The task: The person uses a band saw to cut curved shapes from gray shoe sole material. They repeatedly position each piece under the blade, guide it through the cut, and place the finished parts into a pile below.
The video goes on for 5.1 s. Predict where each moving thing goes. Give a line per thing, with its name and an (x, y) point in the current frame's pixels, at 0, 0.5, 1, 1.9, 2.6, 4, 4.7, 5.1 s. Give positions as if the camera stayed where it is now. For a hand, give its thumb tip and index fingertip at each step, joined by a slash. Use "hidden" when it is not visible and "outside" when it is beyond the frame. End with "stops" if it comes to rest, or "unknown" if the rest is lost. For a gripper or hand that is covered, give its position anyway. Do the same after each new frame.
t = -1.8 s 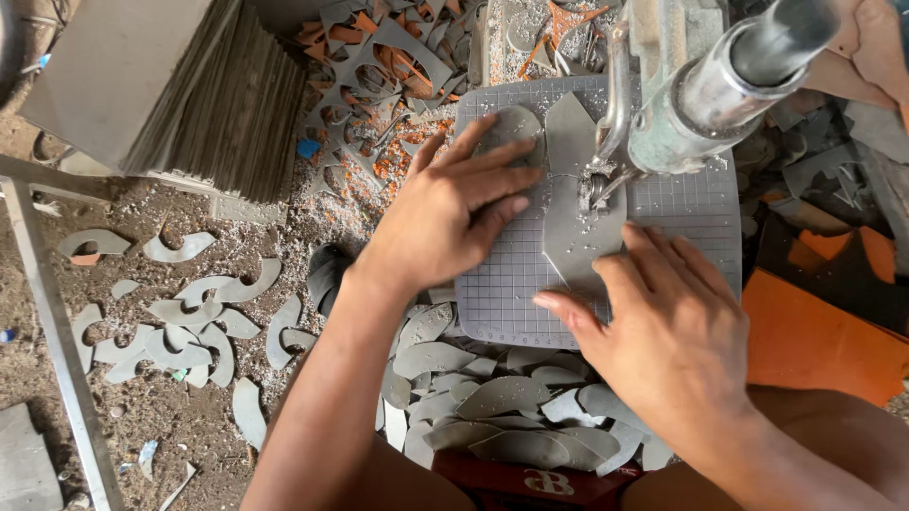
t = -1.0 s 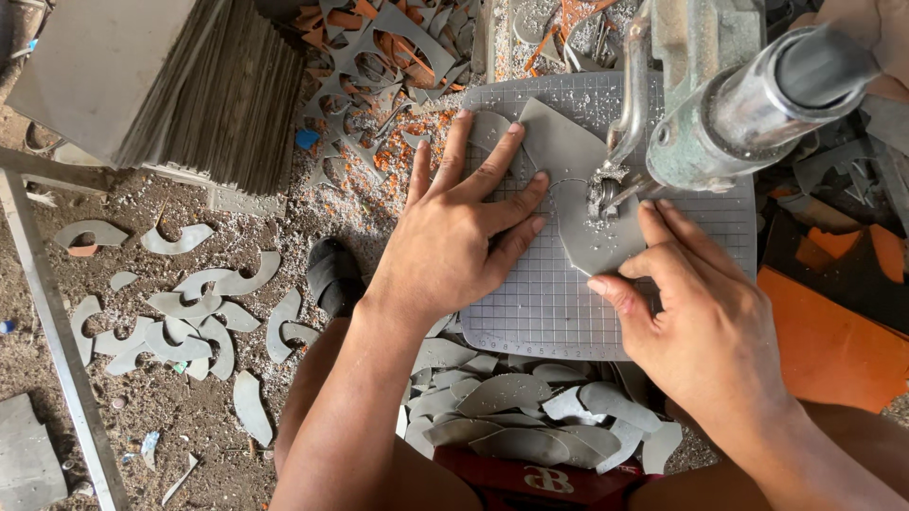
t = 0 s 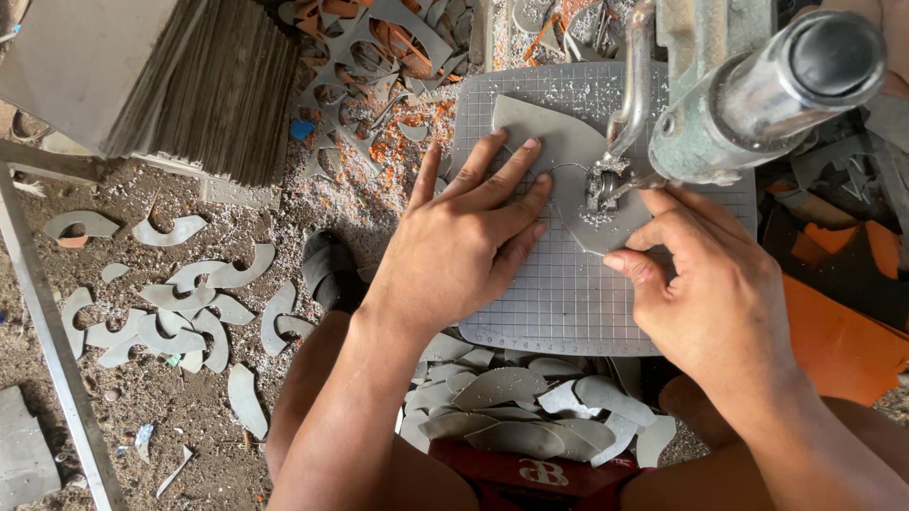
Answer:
gray curved sole piece: (575, 159) (569, 153) (562, 143) (554, 128) (554, 110) (216, 240) (261, 282) (261, 282)
gray curved sole piece: hidden hidden hidden hidden hidden hidden (609, 277) (617, 252)
small gray rounded offcut: hidden hidden hidden hidden (570, 161) (554, 173) stops
left hand: (532, 233)/(543, 188) (547, 246)/(545, 186) (563, 260)/(537, 184) (570, 252)/(535, 173) (559, 238)/(539, 156) (161, 274)/(161, 291) (551, 309)/(539, 283) (560, 323)/(550, 269)
right hand: (614, 253)/(642, 244) (624, 239)/(648, 224) (633, 225)/(649, 217) (642, 201)/(656, 176) (659, 179)/(659, 179) (575, 382)/(546, 377) (670, 289)/(676, 225) (653, 294)/(671, 236)

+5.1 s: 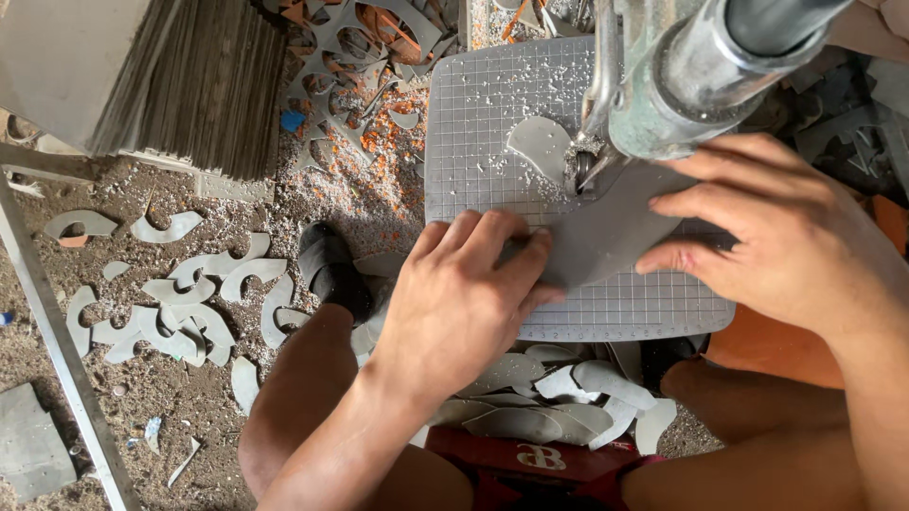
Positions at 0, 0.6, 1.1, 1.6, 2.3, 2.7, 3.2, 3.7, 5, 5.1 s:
gray curved sole piece: (614, 227) (621, 219) (618, 218) (604, 214) (597, 207) (591, 205) (591, 200) (595, 203) (593, 193) (595, 192)
small gray rounded offcut: (541, 146) (541, 146) (541, 146) (541, 146) (536, 128) (538, 120) (565, 42) stops
left hand: (555, 302)/(544, 246) (575, 273)/(563, 231) (575, 269)/(562, 230) (551, 247)/(540, 217) (538, 221)/(512, 170) (532, 206)/(503, 147) (522, 169)/(487, 113) (577, 274)/(539, 197) (572, 231)/(539, 145) (573, 225)/(542, 141)
right hand: (652, 270)/(670, 209) (680, 241)/(694, 189) (682, 231)/(693, 185) (655, 251)/(691, 192) (628, 262)/(684, 214) (619, 258)/(681, 226) (583, 261)/(664, 243) (697, 264)/(667, 245) (605, 288)/(626, 250) (602, 287)/(625, 248)

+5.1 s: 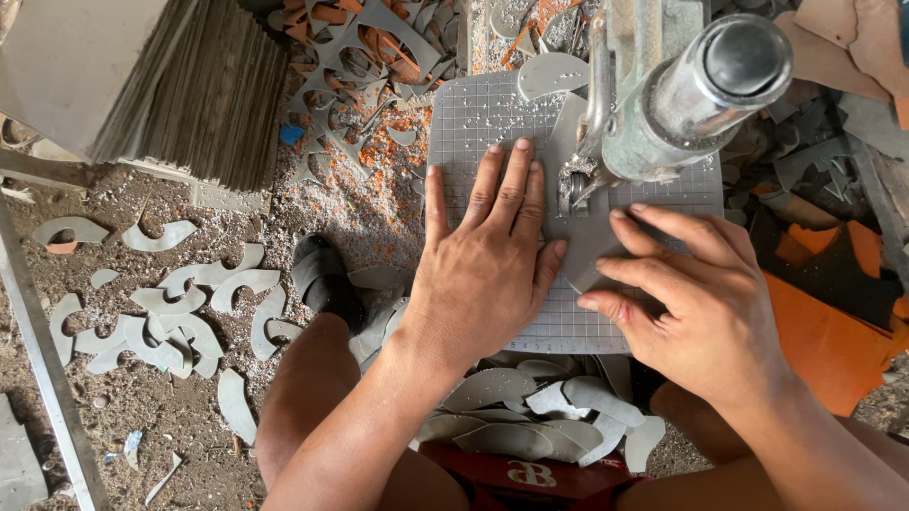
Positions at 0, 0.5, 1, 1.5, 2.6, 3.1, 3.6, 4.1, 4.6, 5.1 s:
gray curved sole piece: (579, 213) (578, 213) (583, 226) (578, 220) (555, 192) (552, 176) (551, 160) (560, 116) (425, 110) (339, 241)
left hand: (559, 244)/(530, 164) (547, 224)/(540, 149) (610, 308)/(550, 253) (587, 277)/(552, 233) (564, 246)/(535, 190) (559, 228)/(526, 185) (557, 209)/(535, 164) (546, 150)/(547, 137) (368, 150)/(330, 88) (172, 293)/(121, 287)
right hand: (587, 303)/(609, 267) (568, 297)/(598, 264) (631, 264)/(630, 199) (617, 268)/(619, 201) (617, 245)/(625, 195) (612, 242)/(623, 190) (610, 231)/(620, 178) (604, 223)/(614, 198) (750, 179)/(779, 161) (530, 388)/(521, 346)

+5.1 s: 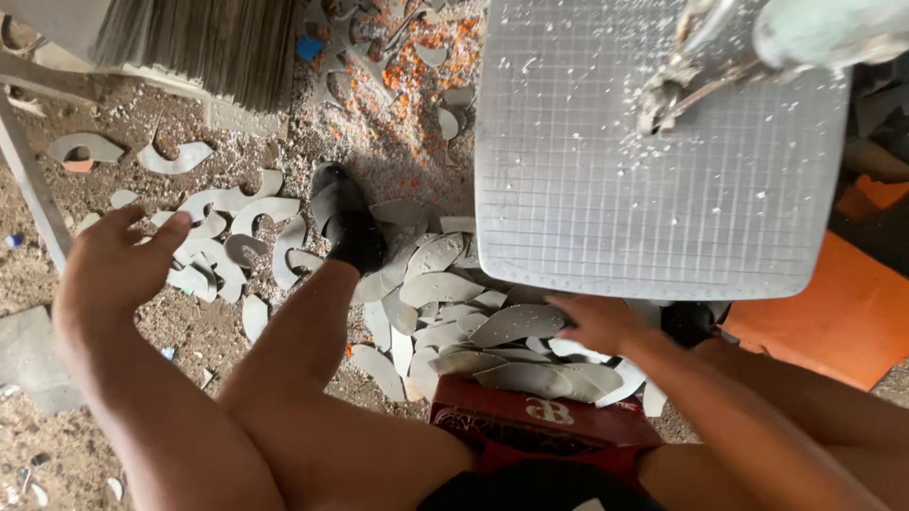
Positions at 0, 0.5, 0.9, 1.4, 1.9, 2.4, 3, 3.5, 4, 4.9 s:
gray curved sole piece: (371, 162) (298, 270) (257, 333) stops
gray curved sole piece: (517, 322) (584, 395) (772, 208) (649, 204) (633, 169) (634, 158) (645, 154) (651, 152) (661, 145) (662, 148)
left hand: (186, 219)/(132, 211) (316, 189)/(269, 151) (558, 267)/(545, 233) (581, 233)/(569, 178) (587, 202)/(558, 114) (593, 189)/(559, 104) (609, 193)/(565, 129) (630, 196)/(571, 145) (655, 191)/(582, 161) (695, 174)/(625, 168)
right hand: (557, 339)/(548, 296) (610, 397)/(548, 358) (815, 265)/(796, 225) (750, 280)/(758, 230) (712, 250)/(713, 224) (719, 236)/(714, 220) (745, 201)/(751, 188) (754, 178)/(793, 149) (796, 122)/(802, 92) (833, 24)/(848, 18)

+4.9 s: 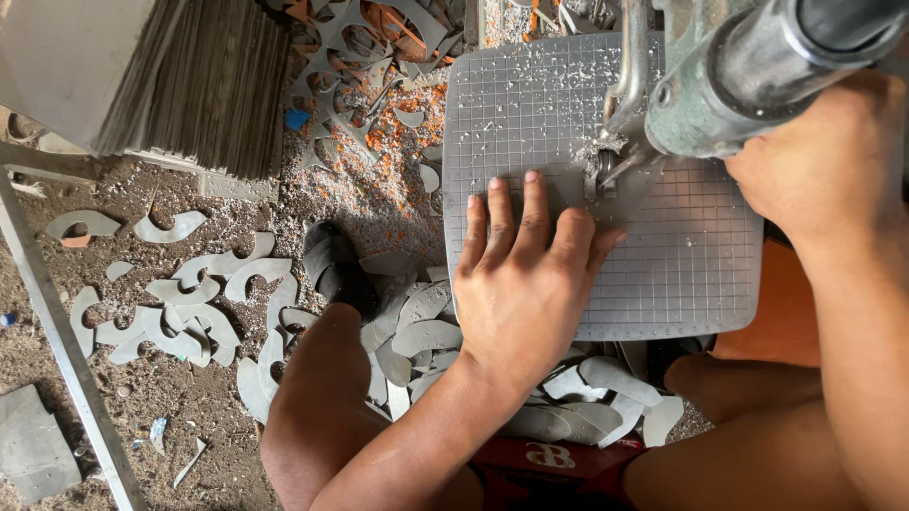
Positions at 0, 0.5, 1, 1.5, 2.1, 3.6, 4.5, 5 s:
gray curved sole piece: (596, 206) (571, 222) (578, 209) (587, 201) (587, 184) (585, 155) (563, 136) (554, 133)
left hand: (621, 230)/(564, 227) (511, 271)/(506, 232) (541, 293)/(518, 255) (571, 295)/(536, 270) (605, 286)/(563, 278) (581, 280)/(564, 225) (564, 259)/(562, 197) (565, 255)/(563, 193)
right hand: (719, 101)/(729, 98) (616, 264)/(650, 206) (628, 232)/(657, 190) (637, 211)/(658, 174) (641, 194)/(647, 159) (609, 278)/(639, 240) (637, 230)/(649, 204) (636, 215)/(650, 197)

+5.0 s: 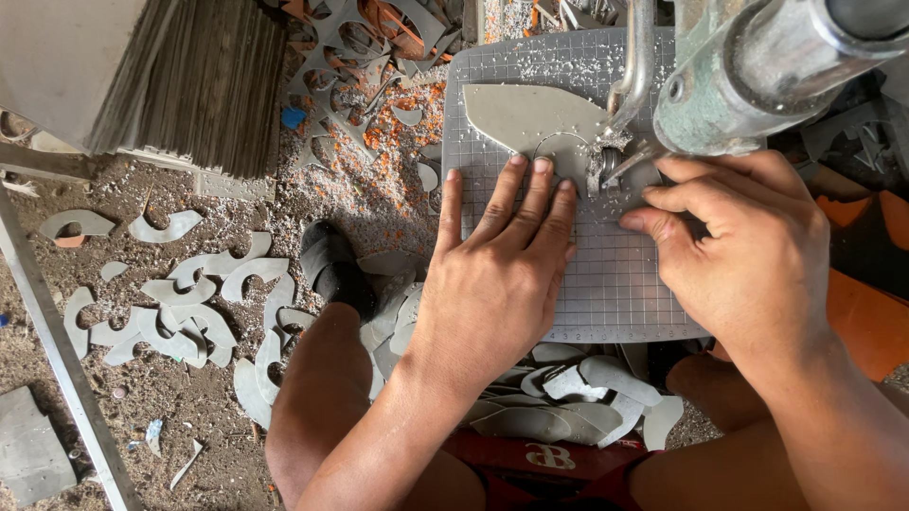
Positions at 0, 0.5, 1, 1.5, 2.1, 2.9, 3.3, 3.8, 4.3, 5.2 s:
gray curved sole piece: (557, 121) (548, 117) (542, 113) (534, 109) (528, 78) (260, 277) (184, 329) (55, 417) stops
gray curved sole piece: hidden hidden hidden hidden hidden hidden hidden (576, 352) (659, 259) (582, 222)
left hand: (566, 249)/(564, 186) (563, 245)/(561, 183) (565, 244)/(564, 181) (563, 237)/(564, 175) (531, 183)/(527, 136) (199, 300)/(150, 284) (260, 274)/(228, 247) (308, 273)/(272, 235) (454, 266)/(449, 233) (533, 248)/(524, 176)
right hand: (638, 208)/(653, 190) (650, 196)/(651, 180) (651, 175)/(652, 174) (646, 172)/(650, 176) (689, 126)/(677, 106) (579, 338)/(586, 324) (578, 347)/(580, 344) (591, 352)/(597, 344) (554, 334)/(548, 314) (659, 291)/(661, 254)

